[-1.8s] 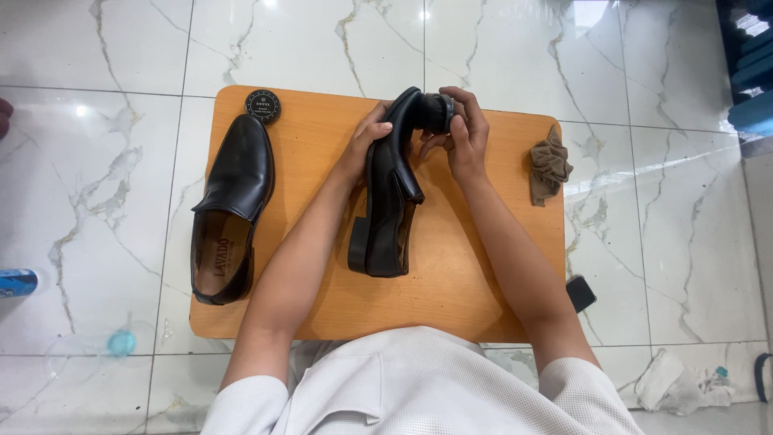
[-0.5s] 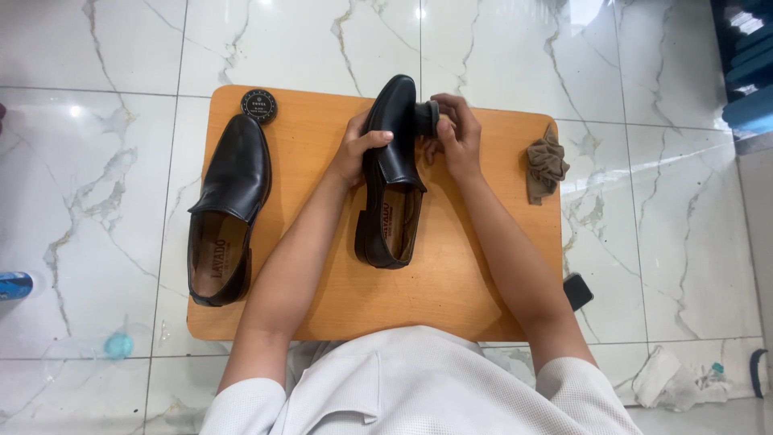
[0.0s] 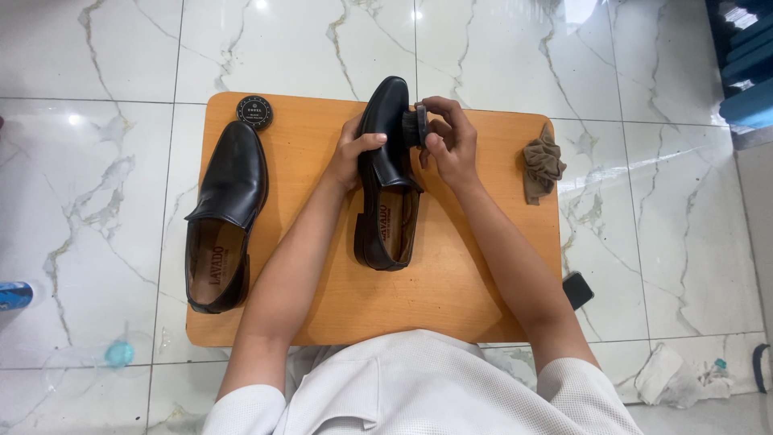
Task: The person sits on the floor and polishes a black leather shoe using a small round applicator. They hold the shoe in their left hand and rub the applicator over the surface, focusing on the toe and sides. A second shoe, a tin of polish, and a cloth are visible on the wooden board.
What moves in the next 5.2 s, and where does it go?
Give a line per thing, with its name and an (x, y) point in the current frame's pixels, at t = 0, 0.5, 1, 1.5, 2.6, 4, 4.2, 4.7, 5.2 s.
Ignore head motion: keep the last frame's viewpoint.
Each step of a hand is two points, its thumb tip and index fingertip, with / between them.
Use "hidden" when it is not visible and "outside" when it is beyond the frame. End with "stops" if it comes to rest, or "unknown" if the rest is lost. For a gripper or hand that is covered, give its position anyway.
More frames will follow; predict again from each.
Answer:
black leather loafer: (386, 174) (388, 172) (388, 171) (387, 171) (388, 172) (402, 183) (403, 185) stops
small round black polish brush: (414, 126) (421, 122) (422, 124) (419, 125) (419, 116) (423, 116) stops
left hand: (391, 138)/(387, 128) (389, 134)/(383, 122) (391, 134)/(386, 118) (391, 131)/(385, 118) (392, 121)/(382, 111) (392, 131)/(399, 88) stops
right hand: (429, 132)/(425, 103) (438, 119)/(426, 101) (439, 127)/(421, 102) (434, 133)/(427, 102) (412, 132)/(429, 86) (436, 127)/(428, 92) (438, 119)/(431, 92) stops

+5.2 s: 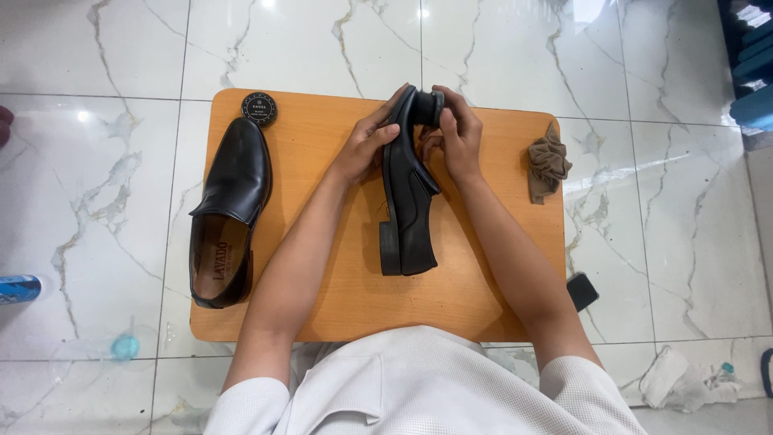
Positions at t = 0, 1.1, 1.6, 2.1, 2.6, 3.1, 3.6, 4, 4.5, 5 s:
left hand: (395, 123)/(403, 89) (401, 128)/(407, 84) (400, 127)/(407, 85) (398, 130)/(406, 94) (401, 128)/(407, 91) (401, 128)/(408, 91) (399, 128)/(406, 92) (396, 125)/(403, 90) (391, 121)/(397, 86) (379, 108)/(391, 85)
right hand: (445, 110)/(434, 88) (451, 99)/(430, 102) (458, 103)/(439, 81) (463, 119)/(441, 92) (457, 112)/(437, 100) (452, 114)/(430, 105) (457, 110)/(435, 104) (442, 129)/(436, 94) (444, 127)/(431, 99) (444, 125)/(429, 98)

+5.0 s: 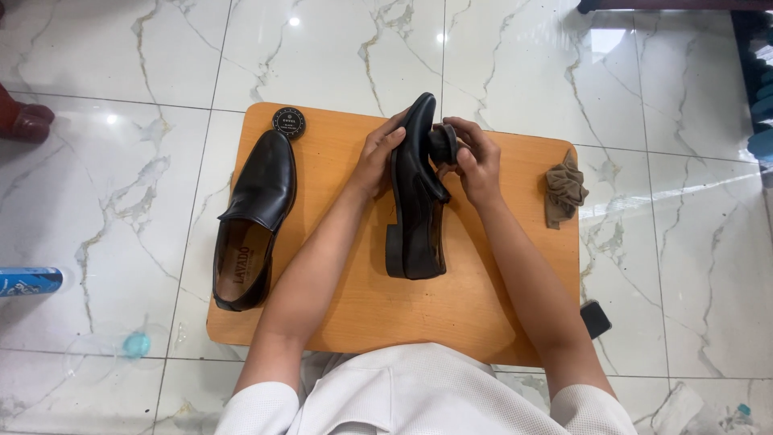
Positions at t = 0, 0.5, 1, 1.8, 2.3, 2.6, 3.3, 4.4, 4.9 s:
black leather loafer: (415, 190) (412, 190) (405, 182) (399, 179) (398, 179) (396, 177) (403, 179) (397, 187) (397, 185)
small round black polish brush: (442, 144) (442, 146) (432, 149) (425, 154) (424, 153) (421, 153) (429, 148) (427, 151) (428, 144)
left hand: (400, 128)/(413, 108) (394, 124)/(411, 108) (386, 119)/(403, 105) (378, 117)/(394, 103) (378, 118)/(392, 105) (376, 114)/(390, 101) (382, 114)/(396, 101) (387, 125)/(401, 108) (388, 123)/(403, 108)
right hand: (462, 146)/(448, 120) (462, 150)/(448, 124) (446, 158)/(440, 125) (441, 159)/(439, 122) (441, 150)/(434, 135) (428, 155)/(431, 135) (442, 146)/(440, 131) (433, 157)/(438, 133) (434, 152)/(445, 125)

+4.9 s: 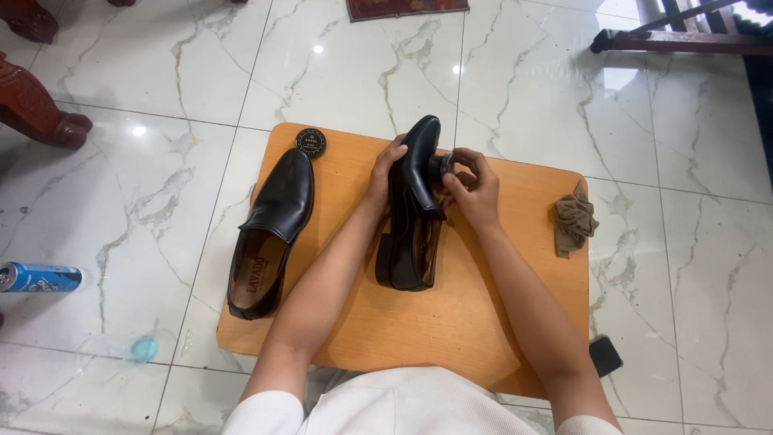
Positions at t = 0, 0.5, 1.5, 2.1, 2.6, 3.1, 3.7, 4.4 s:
small round black polish brush: (441, 168) (437, 166) (437, 174) (440, 177) (452, 163) (457, 162) (467, 156) (456, 158)
left hand: (404, 147)/(418, 134) (407, 144)/(420, 135) (405, 145)/(418, 136) (413, 153)/(425, 136) (414, 156)/(425, 144) (421, 159)/(420, 153) (422, 164)/(428, 158) (422, 162)/(418, 156)
right hand: (446, 176)/(457, 151) (443, 175)/(454, 148) (441, 186)/(454, 150) (437, 198)/(459, 179) (457, 174)/(465, 165) (463, 169)/(467, 171) (474, 166)/(476, 162) (464, 163)/(467, 149)

